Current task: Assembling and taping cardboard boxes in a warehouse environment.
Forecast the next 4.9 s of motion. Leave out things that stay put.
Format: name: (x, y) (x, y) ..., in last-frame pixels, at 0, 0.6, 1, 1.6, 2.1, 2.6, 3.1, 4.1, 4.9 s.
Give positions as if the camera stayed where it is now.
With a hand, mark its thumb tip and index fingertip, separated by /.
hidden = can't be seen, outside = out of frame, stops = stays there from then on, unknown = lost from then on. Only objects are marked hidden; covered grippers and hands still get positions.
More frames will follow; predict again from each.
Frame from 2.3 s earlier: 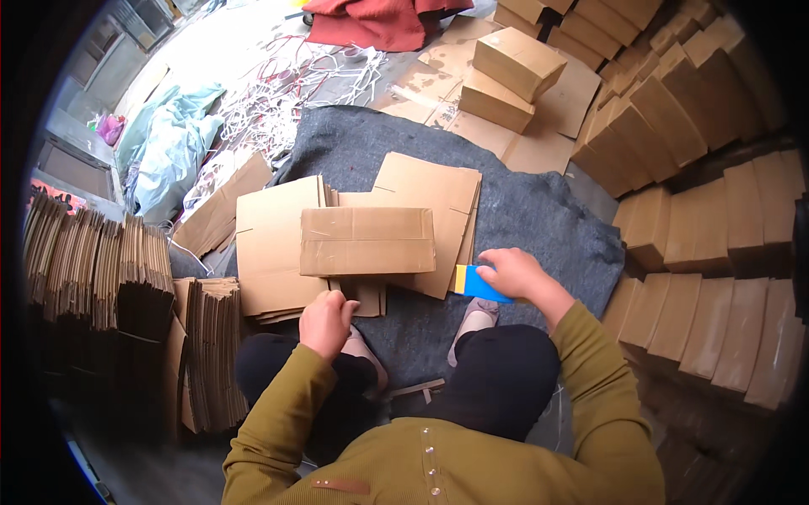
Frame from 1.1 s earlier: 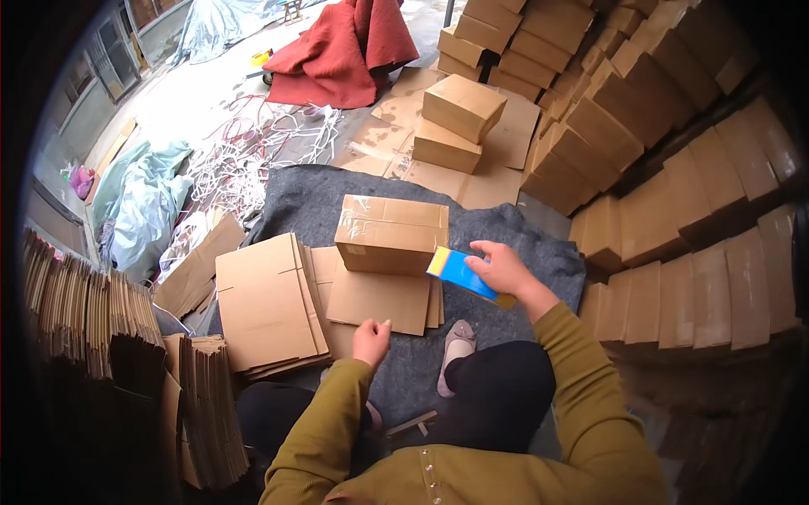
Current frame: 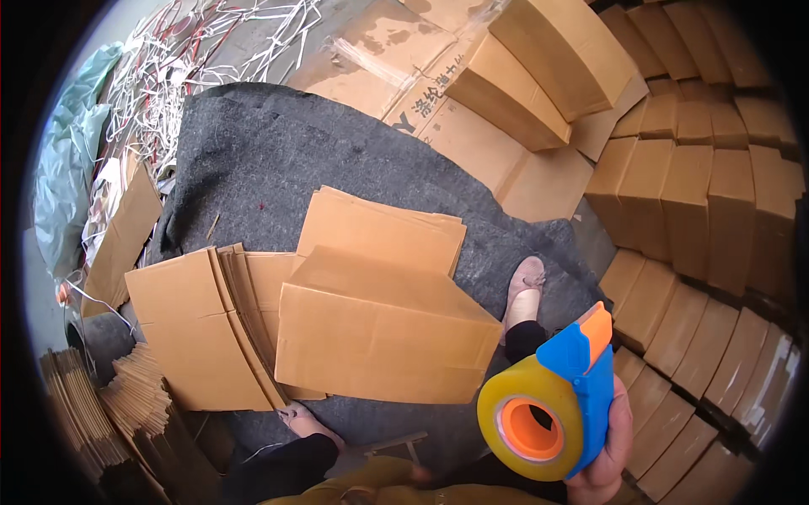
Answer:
blue and orange tape dispenser: (554, 401) (612, 310) (664, 397) (636, 474) outside (443, 248) (474, 95) (499, 61) (472, 141)
assembled cardboard box: (562, 50) (562, 50) (562, 50) (562, 50) (562, 50) (562, 50) (562, 50) (520, 98) (549, 67)
assembled cardboard box: (506, 98) (506, 98) (506, 98) (506, 98) (506, 98) (506, 98) (506, 98) (506, 98) (539, 101)
left hand: (432, 442)/(442, 441) (473, 422)/(480, 416) (477, 372)/(481, 363) (616, 486)/(628, 435) outside/(458, 503) (515, 315)/(447, 230) (538, 101)/(457, 117) (532, 45)/(476, 76) (474, 135)/(470, 139)
right hand: (625, 396)/(589, 365) (663, 329)/(631, 271) (686, 417)/(668, 362) (633, 480)/(676, 449) (637, 284)/(614, 251) (633, 51)/(628, 52) (615, 98)/(618, 88) (587, 104)/(592, 97) (567, 22)/(541, 38)

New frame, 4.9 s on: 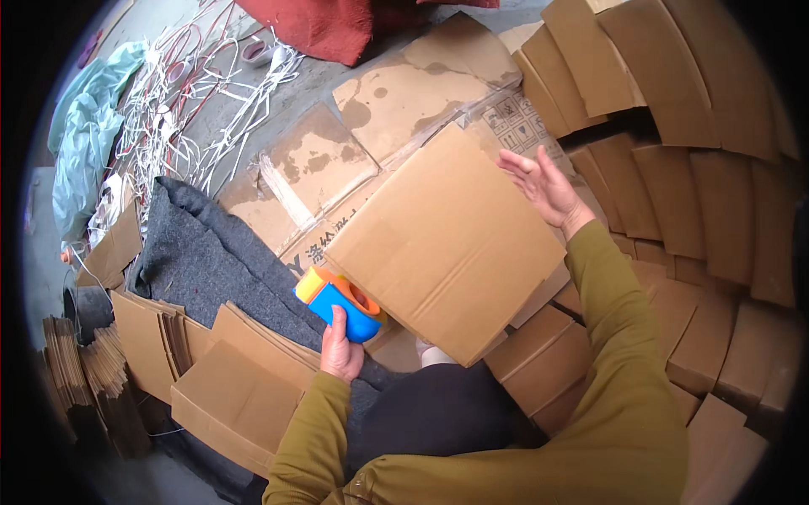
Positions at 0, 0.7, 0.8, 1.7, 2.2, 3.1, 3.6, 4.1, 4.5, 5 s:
blue and orange tape dispenser: (339, 304) (422, 270) (401, 273) (188, 469) (219, 484) (164, 473) (177, 461) (169, 451) (141, 448) (140, 470)
assembled cardboard box: (449, 242) (583, 226) (574, 221) (583, 255) stops
assembled cardboard box: (464, 252) (511, 241) (505, 247) (511, 262) stops
small wooden folding stool: (307, 480) (307, 480) (307, 480) (307, 480) (307, 480) outside outside outside (377, 480) (336, 454)
left hand: (332, 307)/(349, 294) (433, 280)/(438, 270) (413, 280)/(419, 271) outside/(186, 464) outside/(230, 459) outside/(157, 473) (162, 474)/(168, 441) (150, 475)/(159, 442) (137, 484)/(134, 444) (140, 484)/(132, 451)
right hand: (520, 165)/(487, 176) (638, 238)/(628, 242) (646, 226)/(637, 241) (498, 185)/(502, 160) (494, 211)/(472, 190) (384, 468)/(379, 457) outside outside (398, 487)/(392, 482) (342, 477)/(346, 467)

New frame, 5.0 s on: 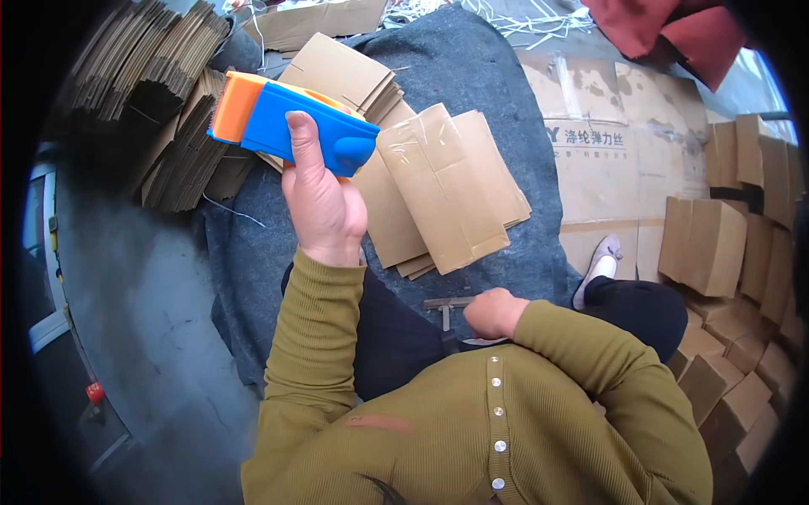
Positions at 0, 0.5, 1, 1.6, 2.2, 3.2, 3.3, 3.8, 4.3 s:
blue and orange tape dispenser: (296, 124) (316, 167) (277, 174) (369, 216) (401, 220) (717, 243) (694, 215) (529, 163) (502, 174)
taped cardboard box: (442, 187) (442, 187) (442, 187) (437, 185) (450, 179) (770, 265) (758, 262) (751, 274) (738, 267)
small wooden folding stool: (455, 316) (473, 317) stops
left hand: (291, 123)/(301, 104) (327, 166)/(343, 145) (306, 193)/(309, 163) (385, 200)/(386, 214) (426, 206)/(414, 224) (728, 253)/(718, 246) (702, 238)/(692, 229) (542, 177)/(523, 161) (510, 215)/(516, 191)
right hand: (477, 331)/(481, 324) (555, 201)/(553, 184) (547, 199)/(551, 179) (471, 219)/(507, 173) (470, 213)/(505, 188) (758, 301)/(781, 304) (744, 287)/(767, 291) (720, 234)/(740, 221) (516, 189)/(520, 189)

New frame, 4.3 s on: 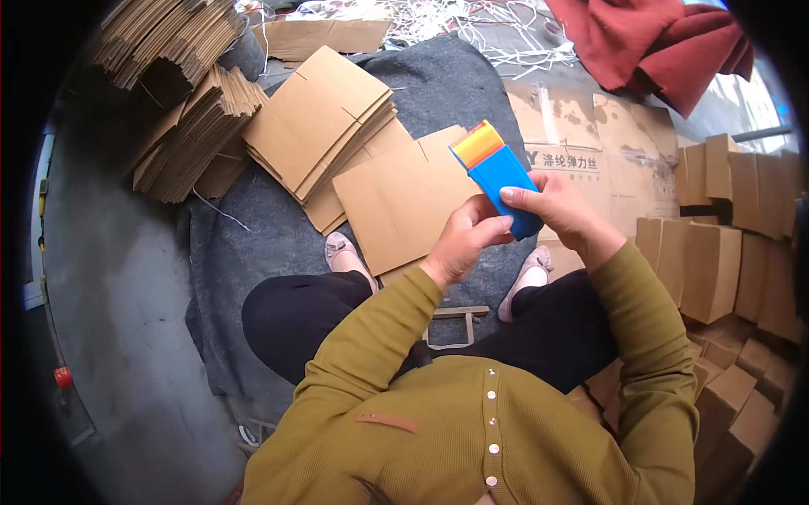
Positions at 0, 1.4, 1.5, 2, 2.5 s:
blue and orange tape dispenser: (497, 179) (661, 177) (674, 185) (668, 172) (583, 188)
stack of flattened cardboard boxes: (404, 205) (504, 149) (560, 229) stops
single flattened cardboard box: (404, 202) (494, 181) (494, 180) (486, 165) (483, 156)
left hand: (503, 215)/(508, 197) (438, 222)/(433, 229) (428, 210)/(408, 209) (443, 182)/(436, 183) (491, 241)/(472, 217)
right hand: (510, 189)/(511, 194) (715, 193)/(681, 164) (726, 205)/(695, 173) (706, 178)/(682, 157) (579, 169)/(602, 143)

